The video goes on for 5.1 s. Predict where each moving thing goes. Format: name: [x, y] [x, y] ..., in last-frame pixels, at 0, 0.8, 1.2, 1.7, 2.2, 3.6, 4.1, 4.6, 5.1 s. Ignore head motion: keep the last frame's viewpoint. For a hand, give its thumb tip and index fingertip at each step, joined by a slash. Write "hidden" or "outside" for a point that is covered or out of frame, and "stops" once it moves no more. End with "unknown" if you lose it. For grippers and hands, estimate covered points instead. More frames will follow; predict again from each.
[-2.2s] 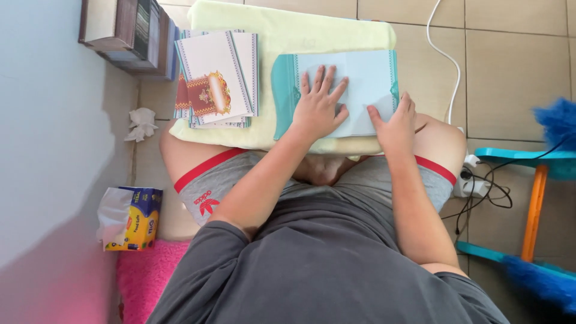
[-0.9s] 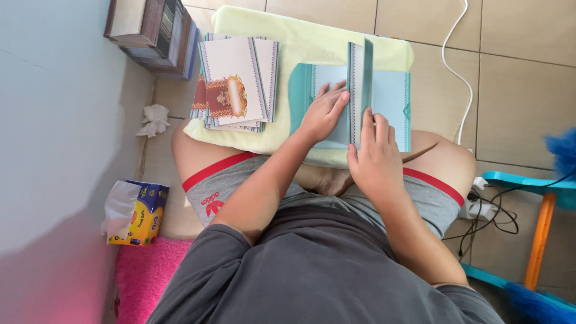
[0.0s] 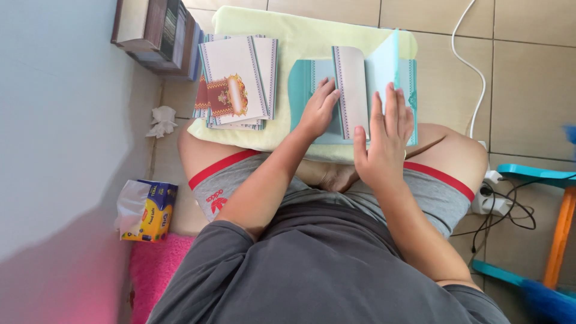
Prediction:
teal and white invitation card: [349, 97] [335, 95] [333, 104] [334, 103] [333, 101] [330, 98] [327, 99] [342, 97] [377, 93]
left hand: [333, 92]/[340, 78] [354, 89]/[363, 65] [353, 95]/[356, 71] [352, 92]/[353, 67] [350, 87]/[345, 62] [354, 86]/[352, 60] [344, 82]/[341, 59] [342, 83]/[349, 52] [349, 84]/[346, 77]
right hand: [354, 126]/[369, 95] [351, 125]/[356, 100] [359, 119]/[362, 95] [357, 92]/[360, 67] [355, 123]/[359, 96] [352, 133]/[357, 105] [351, 110]/[358, 84] [371, 120]/[369, 112] [406, 97]/[432, 78]

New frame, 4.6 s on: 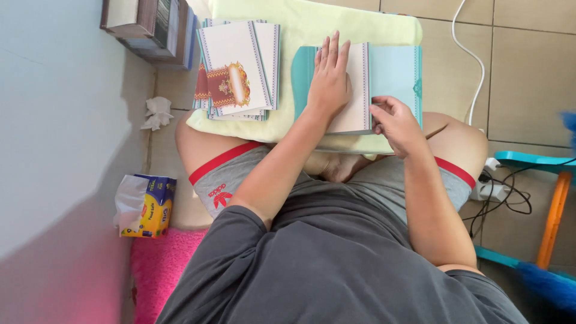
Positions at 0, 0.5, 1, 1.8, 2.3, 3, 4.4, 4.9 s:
teal and white invitation card: [342, 88] [383, 83] [332, 86] [325, 93] [326, 93] [326, 94] [324, 89] [322, 85]
left hand: [342, 74]/[350, 42] [353, 74]/[351, 66] [345, 81]/[346, 48] [343, 88]/[334, 59] [339, 89]/[334, 59] [330, 84]/[336, 78] [337, 84]/[333, 60] [338, 83]/[333, 57]
right hand: [372, 112]/[369, 103] [410, 88]/[438, 69] [370, 113]/[370, 88] [351, 109]/[346, 84] [353, 79]/[342, 53] [358, 124]/[367, 83] [345, 88]/[343, 65] [351, 119]/[346, 94]

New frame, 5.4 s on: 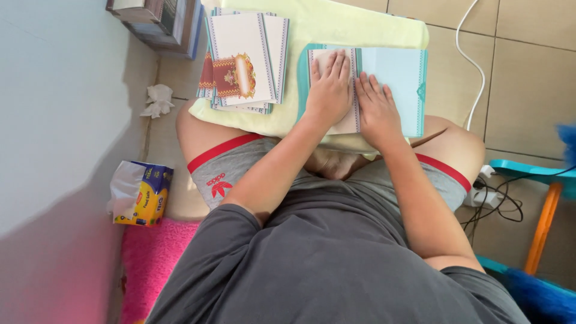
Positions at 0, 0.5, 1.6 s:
teal and white invitation card: [335, 92] [336, 94] [259, 67]
left hand: [349, 82]/[344, 57] [349, 86]/[344, 56] [241, 90]/[224, 67]
right hand: [359, 104]/[357, 79] [360, 76]/[356, 52] [309, 94]/[305, 71]

